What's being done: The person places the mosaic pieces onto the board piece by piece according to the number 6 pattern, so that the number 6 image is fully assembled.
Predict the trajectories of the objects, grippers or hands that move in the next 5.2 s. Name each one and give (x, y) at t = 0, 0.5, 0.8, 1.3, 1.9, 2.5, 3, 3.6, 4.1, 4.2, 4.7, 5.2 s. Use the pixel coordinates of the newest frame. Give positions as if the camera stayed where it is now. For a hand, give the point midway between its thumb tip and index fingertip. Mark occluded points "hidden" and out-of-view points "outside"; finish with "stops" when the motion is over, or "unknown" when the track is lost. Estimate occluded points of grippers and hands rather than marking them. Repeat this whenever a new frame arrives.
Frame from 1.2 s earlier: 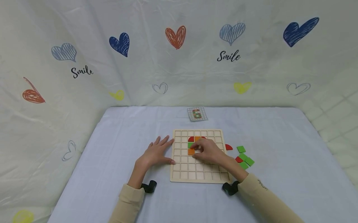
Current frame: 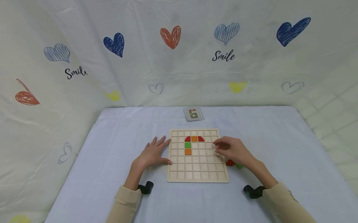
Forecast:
green square tile: (237, 148) (237, 148) (237, 148) (237, 148) (238, 148) (238, 148) (233, 145) (224, 146) (214, 147) (212, 147) (203, 148) (197, 151)
right hand: (220, 149) (235, 148) (239, 148) (243, 148) (241, 149) (240, 149) (237, 145) (230, 147) (219, 148) (217, 148) (208, 150) (201, 152)

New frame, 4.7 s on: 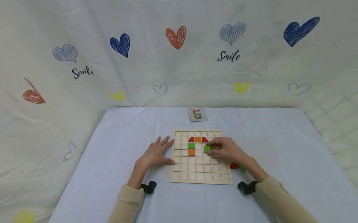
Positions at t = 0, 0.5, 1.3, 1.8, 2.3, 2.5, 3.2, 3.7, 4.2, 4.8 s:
green square tile: (207, 149) (200, 152) stops
right hand: (212, 151) (205, 153) (203, 154) (211, 151) (221, 148) (225, 148) (232, 148) stops

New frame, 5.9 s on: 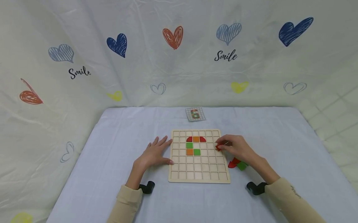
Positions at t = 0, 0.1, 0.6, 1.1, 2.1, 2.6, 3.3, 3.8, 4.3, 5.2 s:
red quarter-circle tile: (219, 147) (217, 148) (208, 150) (204, 151) stops
right hand: (223, 146) (220, 147) (212, 150) (207, 151) (212, 152) (225, 153) (242, 158) (252, 161) (253, 164) (251, 164)

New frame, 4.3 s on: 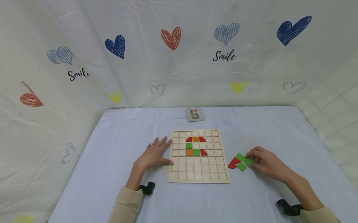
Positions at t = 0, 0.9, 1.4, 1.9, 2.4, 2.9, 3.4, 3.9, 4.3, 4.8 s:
green square tile: (248, 162) (248, 163) (241, 160) (229, 157) (217, 156) (210, 156) (206, 156) (204, 157) stops
right hand: (253, 164) (251, 164) (245, 162) (234, 158) (223, 158) (214, 158) (211, 158) stops

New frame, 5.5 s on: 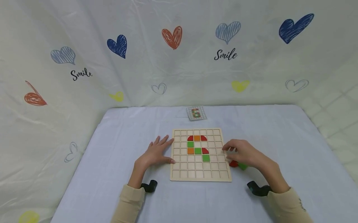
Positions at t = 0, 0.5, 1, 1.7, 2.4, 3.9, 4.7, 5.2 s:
red quarter-circle tile: hidden (236, 159) (236, 159) (235, 157) (234, 154) (211, 164) (206, 165) (206, 165)
right hand: (229, 155) (238, 159) (240, 161) (240, 160) (237, 158) (214, 163) (210, 167) (216, 163)

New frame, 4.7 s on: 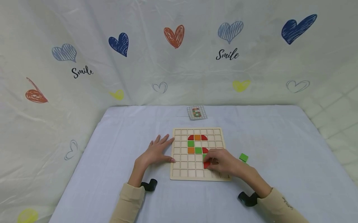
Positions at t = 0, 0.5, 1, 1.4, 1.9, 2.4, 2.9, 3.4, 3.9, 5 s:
green square tile: (244, 157) (244, 157) (244, 157) (244, 157) (244, 157) (245, 158) (245, 159) (245, 159) (244, 158) (226, 158)
right hand: (211, 166) (217, 163) (232, 160) (244, 159) (249, 159) (249, 160) (249, 160) (248, 160) (248, 161) (231, 159)

